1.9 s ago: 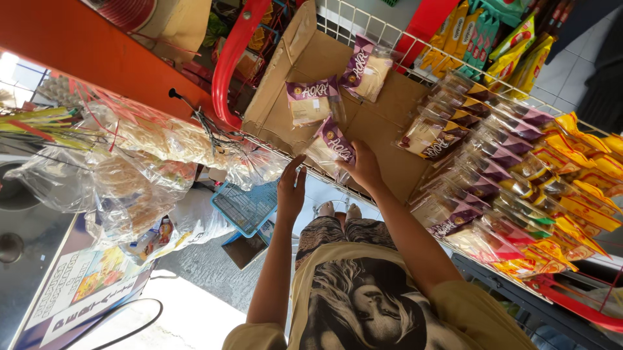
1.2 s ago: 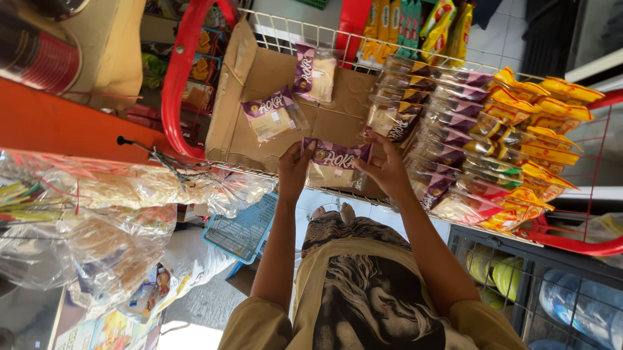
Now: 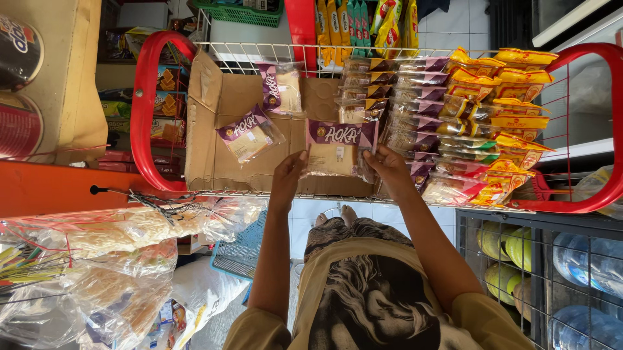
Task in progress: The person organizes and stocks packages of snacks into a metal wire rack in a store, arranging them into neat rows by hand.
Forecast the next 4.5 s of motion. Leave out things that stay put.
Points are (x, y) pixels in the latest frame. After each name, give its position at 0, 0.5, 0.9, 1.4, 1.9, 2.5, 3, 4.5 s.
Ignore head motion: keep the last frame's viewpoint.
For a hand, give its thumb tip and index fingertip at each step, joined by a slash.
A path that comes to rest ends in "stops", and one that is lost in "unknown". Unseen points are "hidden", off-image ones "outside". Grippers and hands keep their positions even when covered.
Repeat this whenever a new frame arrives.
purple Aoka bread pack: (339, 148) (335, 146) (354, 158) (360, 130) (354, 132) (361, 128) stops
purple Aoka bread pack: (248, 135) (248, 135) (248, 135) (248, 135) (248, 135) (267, 147) (311, 155) (348, 162)
left hand: (302, 157)/(308, 152) (308, 145)/(312, 140) (342, 147)/(347, 142) (341, 112)/(340, 108) (311, 134)/(312, 129) (260, 176)/(243, 163) (263, 173)/(260, 163) (349, 158)/(348, 152)
right hand: (367, 155)/(363, 151) (366, 155)/(376, 138) (366, 151)/(365, 138) (380, 118)/(379, 111) (350, 121)/(349, 114) (272, 152)/(278, 143) (326, 163)/(331, 163) (363, 167)/(371, 139)

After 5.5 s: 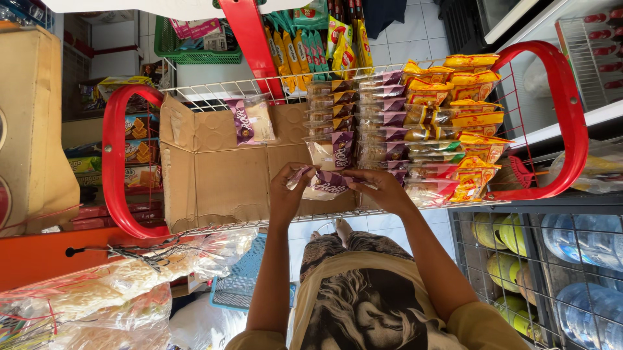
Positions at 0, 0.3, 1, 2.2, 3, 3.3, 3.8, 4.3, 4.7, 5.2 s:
purple Aoka bread pack: (326, 183) (322, 182) (348, 176) (326, 167) (330, 160) stops
purple Aoka bread pack: (252, 121) (252, 121) (252, 121) (252, 121) (252, 121) (252, 121) (240, 135) (245, 149) (250, 177) (259, 206)
left hand: (312, 171)/(311, 168) (306, 167)/(304, 170) (326, 163)/(308, 139) (303, 157)/(304, 152) (288, 157)/(285, 145) (259, 180)/(243, 171) (239, 195)/(223, 187) (246, 195)/(230, 187) (244, 196)/(222, 188) (231, 211)/(236, 205)
right hand: (351, 187)/(345, 172) (352, 181)/(345, 172) (355, 181)/(355, 172) (343, 156)/(341, 149) (342, 147)/(345, 127) (287, 173)/(279, 152) (249, 166)/(241, 147) (254, 186)/(239, 157) (259, 184)/(258, 156) (278, 199)/(280, 196)

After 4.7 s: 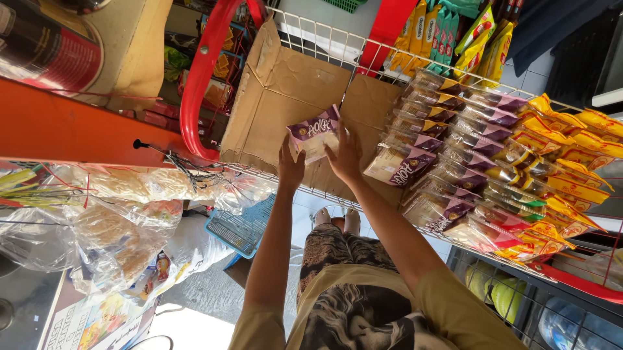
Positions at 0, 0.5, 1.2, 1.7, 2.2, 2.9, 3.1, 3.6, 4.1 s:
purple Aoka bread pack: (316, 135) (322, 169) (362, 163) (395, 186) (400, 175) (403, 180) stops
left hand: (304, 151)/(286, 132) (299, 162)/(302, 158) (357, 159)/(360, 154) (396, 180)/(398, 165) (394, 157)/(394, 153) (397, 162)/(392, 141) (395, 160)/(395, 139) (389, 153)/(388, 130) (397, 146)/(405, 124)
right hand: (322, 146)/(338, 119) (346, 173)/(345, 170) (405, 174)/(413, 158) (410, 192)/(413, 188) (424, 175)/(433, 166) (439, 165)/(441, 156) (428, 167)/(436, 157) (418, 157)/(422, 148) (442, 148)/(445, 142)

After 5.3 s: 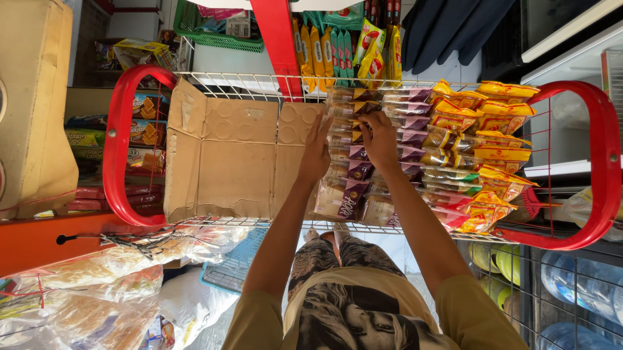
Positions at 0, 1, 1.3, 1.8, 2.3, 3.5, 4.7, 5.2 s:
left hand: (321, 149)/(331, 119) (320, 150)/(323, 124) (322, 182)/(311, 164) (316, 191)/(312, 185) (315, 187)/(311, 181) (356, 181)/(357, 177) (379, 180)/(381, 170) (399, 211)/(406, 188)
right hand: (362, 125)/(361, 117) (361, 142)/(358, 128) (354, 185)/(359, 175) (352, 197)/(359, 192) (373, 186)/(375, 181) (390, 187)/(391, 182) (413, 164)/(413, 152) (442, 210)/(454, 190)

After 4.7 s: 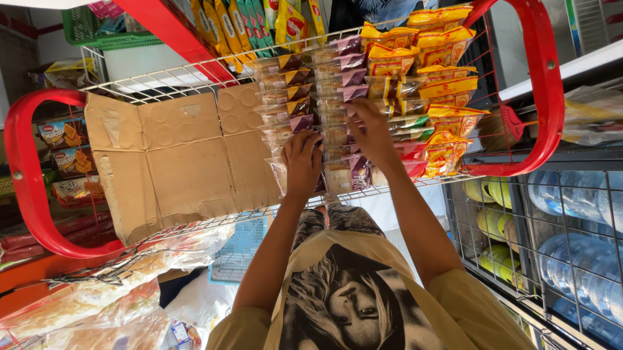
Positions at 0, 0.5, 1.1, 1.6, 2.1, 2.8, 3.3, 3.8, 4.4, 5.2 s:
red-topped bread pack: (406, 151) (406, 151) (406, 151) (392, 131) (343, 113) (285, 125) (282, 131) (287, 123) stops
left hand: (321, 148)/(320, 137) (352, 173)/(351, 148) (314, 171)/(313, 150) (278, 125)/(271, 101) (275, 132)/(274, 124) (270, 158)/(273, 152) (259, 156)/(245, 142) (257, 170)/(246, 159) (268, 184)/(260, 177) (321, 169)/(321, 151)
right hand: (348, 122)/(345, 109) (391, 161)/(397, 137) (392, 186)/(396, 166) (377, 150)/(382, 130) (333, 118)/(342, 93) (281, 134)/(281, 121) (283, 143)/(284, 131) (291, 154)/(294, 146) (292, 178)/(294, 166) (349, 175)/(351, 162)

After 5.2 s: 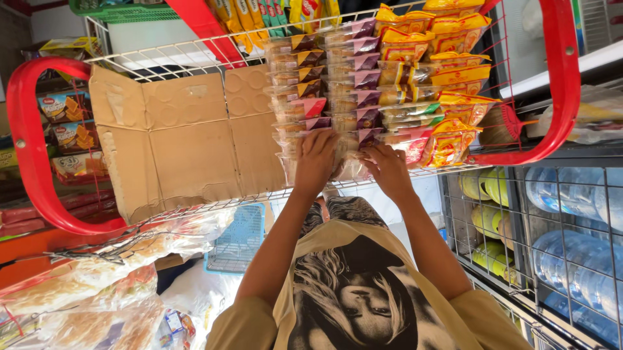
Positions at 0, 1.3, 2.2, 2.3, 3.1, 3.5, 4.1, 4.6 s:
left hand: (336, 156)/(337, 137) (332, 116)/(334, 103) (337, 111)/(330, 90) (340, 113)/(333, 93) (397, 140)/(395, 134) (395, 132)/(389, 125) (410, 136)/(410, 128) (413, 128)/(411, 128)
right hand: (362, 163)/(364, 150) (363, 109)/(359, 103) (353, 79)/(351, 66) (357, 83)/(357, 68) (416, 148)/(423, 133) (443, 141)/(449, 127) (475, 138)/(473, 116) (431, 153)/(447, 137)

